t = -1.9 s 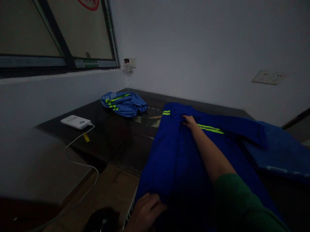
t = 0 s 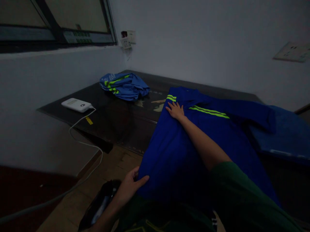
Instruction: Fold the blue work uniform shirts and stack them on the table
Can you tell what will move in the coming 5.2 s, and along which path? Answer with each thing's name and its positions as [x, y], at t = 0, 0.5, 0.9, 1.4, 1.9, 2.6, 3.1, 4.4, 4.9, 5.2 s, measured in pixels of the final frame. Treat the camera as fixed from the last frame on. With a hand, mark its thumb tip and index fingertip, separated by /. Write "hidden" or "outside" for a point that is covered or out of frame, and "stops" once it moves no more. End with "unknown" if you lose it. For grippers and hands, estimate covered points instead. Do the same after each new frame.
dark blue work shirt with neon stripes: [201, 143] [201, 143] [199, 141] [198, 140] [199, 141] [199, 138] [201, 136] [193, 133] [191, 137] [193, 132]
left hand: [149, 174]/[150, 168] [150, 164]/[152, 164] [153, 173]/[150, 163] [151, 183]/[150, 172] [157, 185]/[173, 176] [169, 177]/[186, 153] [181, 153]/[192, 147] [177, 89]/[176, 89] [176, 100]/[173, 97] [180, 108]/[179, 103]
right hand: [166, 107]/[169, 103] [163, 104]/[159, 105] [163, 102]/[162, 104] [173, 101]/[168, 96] [175, 108]/[176, 103] [188, 108]/[184, 103] [184, 123]/[179, 116] [211, 117]/[210, 118] [204, 112]/[204, 108] [191, 100]/[188, 97]

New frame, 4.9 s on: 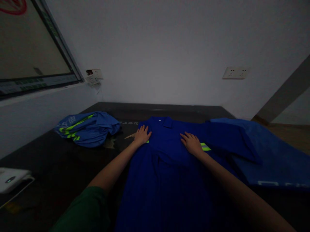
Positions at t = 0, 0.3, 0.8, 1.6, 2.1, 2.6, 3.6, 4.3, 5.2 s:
dark blue work shirt with neon stripes: [175, 174] [175, 172] [173, 174] [173, 180] stops
left hand: [151, 132]/[148, 127] [154, 144]/[153, 137] [154, 159]/[156, 148] [153, 156]/[156, 150] [158, 158]/[160, 155] [160, 154]/[160, 155] [154, 142]/[158, 135] [158, 144]/[159, 136] [161, 153]/[165, 150]
right hand: [181, 139]/[181, 134] [165, 131]/[162, 127] [139, 128]/[139, 124] [162, 152]/[160, 154] [165, 159]/[161, 153] [165, 166]/[163, 161] [159, 155]/[157, 153] [153, 155]/[158, 158] [163, 156]/[162, 157]

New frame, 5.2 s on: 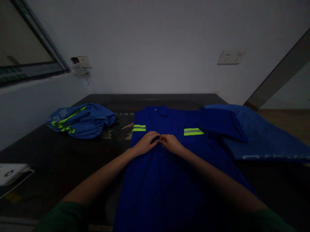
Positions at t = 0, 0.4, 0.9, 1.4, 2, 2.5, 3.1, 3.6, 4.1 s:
left hand: [158, 139]/[161, 137] [158, 142]/[158, 142] [158, 141]/[159, 140] [159, 142]/[164, 134] [147, 133]/[152, 129] [148, 132]/[152, 129] [151, 135]/[151, 136] [149, 133]/[152, 128] [147, 124]/[148, 118]
right hand: [160, 142]/[159, 143] [162, 150]/[162, 151] [164, 153]/[161, 153] [166, 163]/[161, 156] [151, 138]/[153, 138] [151, 141]/[153, 145] [151, 140]/[153, 143] [153, 146]/[152, 141] [150, 156]/[149, 143]

